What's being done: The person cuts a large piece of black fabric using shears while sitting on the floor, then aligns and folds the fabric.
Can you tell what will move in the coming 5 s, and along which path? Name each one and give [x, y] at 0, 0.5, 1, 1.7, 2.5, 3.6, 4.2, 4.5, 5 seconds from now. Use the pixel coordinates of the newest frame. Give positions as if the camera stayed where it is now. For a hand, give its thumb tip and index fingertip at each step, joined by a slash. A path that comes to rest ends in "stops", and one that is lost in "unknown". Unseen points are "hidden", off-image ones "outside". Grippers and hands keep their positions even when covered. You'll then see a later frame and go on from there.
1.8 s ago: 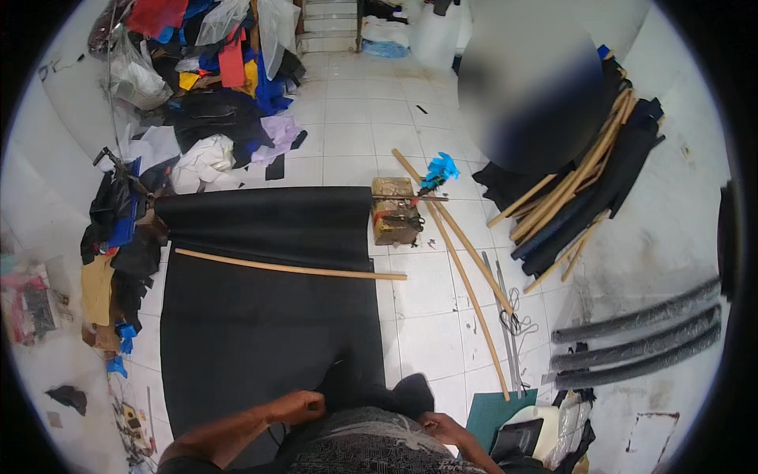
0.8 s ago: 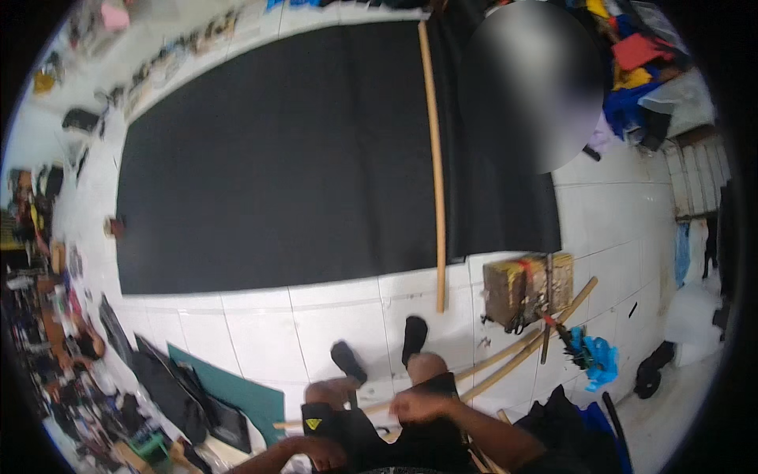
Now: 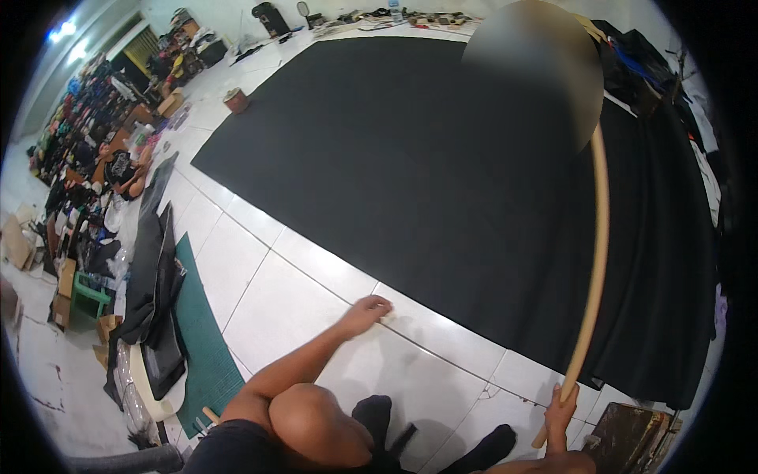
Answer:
long cardboard tube: [600, 243] [318, 300] [257, 279] stops
large black-handled shears: [636, 460] [636, 460] [636, 460] outside [515, 385] [484, 381] [495, 363] [509, 341] [519, 323]
left hand: [390, 307]/[390, 307] [381, 334]/[389, 337] [267, 309]/[258, 289] [425, 294]/[435, 272] [488, 351]/[497, 340] [488, 350]/[491, 348] [489, 351]/[491, 350] [484, 353]/[490, 349] [472, 366]/[486, 351]
right hand: [559, 387]/[567, 382] [452, 413]/[454, 394] [553, 430]/[557, 426] outside [488, 411]/[487, 411] [457, 398]/[453, 408] [473, 381]/[468, 395] [487, 357]/[482, 373] [500, 335]/[494, 354]

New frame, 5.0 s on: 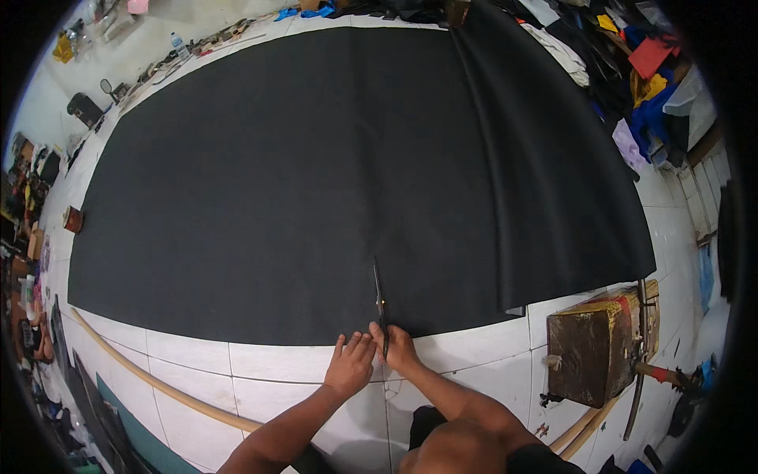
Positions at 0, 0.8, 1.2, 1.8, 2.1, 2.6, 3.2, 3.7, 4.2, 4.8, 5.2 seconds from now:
large black-handled shears: [380, 306] [368, 206] [363, 162] [362, 137] [363, 110] [357, 67] [357, 46] [349, 37] [349, 20] [350, 10] [348, 13]
left hand: [368, 363]/[372, 343] [370, 373]/[374, 349] [370, 377]/[372, 352] [359, 223]/[336, 200] [363, 230]/[338, 206] [365, 242]/[339, 220] [343, 140]/[328, 130] [340, 102]/[325, 92] [343, 109]/[326, 100] [352, 110]/[334, 104] [352, 109]/[334, 105]
right hand: [371, 325]/[380, 344] [362, 228]/[371, 252] [356, 179]/[362, 200] [358, 167]/[363, 187] [357, 149]/[363, 169] [354, 110]/[361, 127] [355, 91]/[363, 105] [353, 88]/[357, 102] [351, 61]/[356, 72] [352, 40]/[357, 49] [352, 36]/[357, 44]

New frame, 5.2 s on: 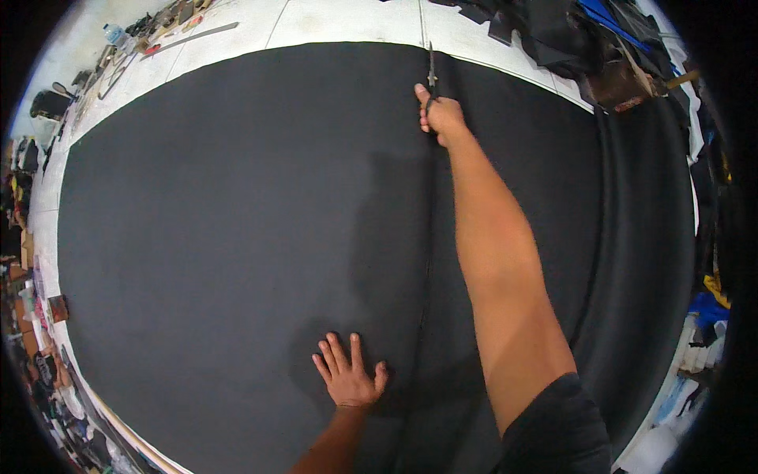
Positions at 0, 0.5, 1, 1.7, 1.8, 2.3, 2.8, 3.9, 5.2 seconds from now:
large black-handled shears: [432, 79] [479, 440] [470, 450] outside outside outside stops
black fabric on a roll: [592, 255] [592, 255] [592, 255] [592, 255] [592, 255] [489, 465] [531, 464] hidden hidden
left hand: [381, 363]/[353, 336] [375, 352]/[348, 325] [342, 425]/[332, 407] outside outside outside outside unknown
right hand: [418, 86]/[424, 110] [456, 436]/[483, 428] [455, 430]/[476, 425] outside outside outside outside unknown

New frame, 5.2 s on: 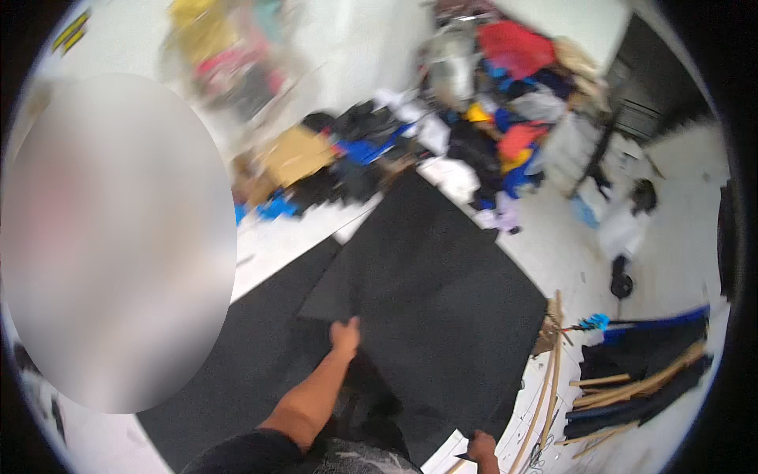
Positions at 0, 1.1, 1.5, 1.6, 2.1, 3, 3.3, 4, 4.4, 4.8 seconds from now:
black fabric on a roll: [426, 308] outside hidden hidden hidden outside outside outside outside outside
left hand: [375, 322]/[366, 327] [174, 430]/[180, 425] [120, 433]/[125, 430] [114, 434]/[119, 432] [88, 449]/[91, 445] [162, 457]/[163, 456] [179, 453]/[181, 454] [157, 412]/[161, 412] [137, 416]/[136, 408] [147, 404]/[150, 398]
right hand: [479, 448]/[480, 444] outside outside outside unknown

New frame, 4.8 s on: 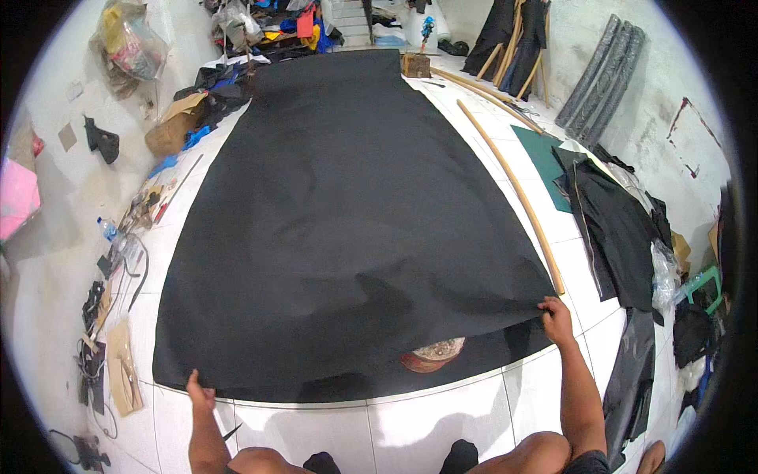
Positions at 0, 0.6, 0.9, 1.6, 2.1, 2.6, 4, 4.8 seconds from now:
black fabric on a roll: [349, 213] [348, 224] [347, 226] [397, 249] [420, 259] [431, 263] [379, 298] [351, 229]
rusty red tin can: [432, 353] [432, 353] [426, 348] [431, 432] [441, 428] stops
left hand: [196, 370]/[196, 366] [267, 361]/[272, 366] [277, 355]/[285, 363] [268, 368]/[267, 377] [241, 384]/[246, 392] [250, 396]/[247, 395] [220, 387]/[222, 389] [328, 414]/[324, 388]
right hand: [549, 316]/[542, 308] [480, 329]/[483, 310] [431, 337]/[444, 323] [431, 444]/[436, 425] [489, 361]/[493, 370] [570, 330]/[576, 332] [581, 336]/[582, 338] [535, 339]/[539, 330]

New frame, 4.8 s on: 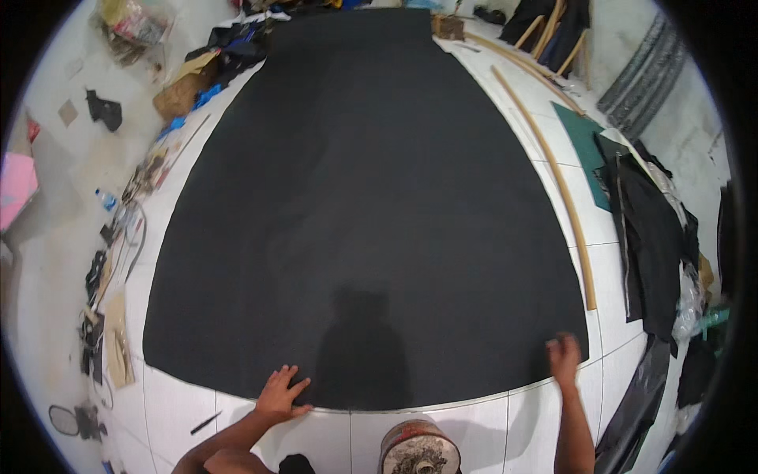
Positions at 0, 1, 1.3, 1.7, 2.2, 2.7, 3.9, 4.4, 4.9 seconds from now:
black fabric on a roll: [361, 196] [361, 196] [361, 196] [361, 196] [361, 196] [361, 196] [361, 196] [361, 196] [413, 21]
rusty red tin can: [419, 451] [451, 359] [452, 330] [450, 339] stops
left hand: [314, 406]/[313, 379] [318, 403]/[317, 372] [308, 403]/[310, 372] outside [592, 363]/[525, 379] [600, 192]/[577, 211] [526, 22]/[523, 29] outside [436, 1]/[435, 12]
right hand: [559, 354]/[565, 343] [449, 370]/[464, 363] [446, 335]/[462, 323] outside/[625, 467] unknown

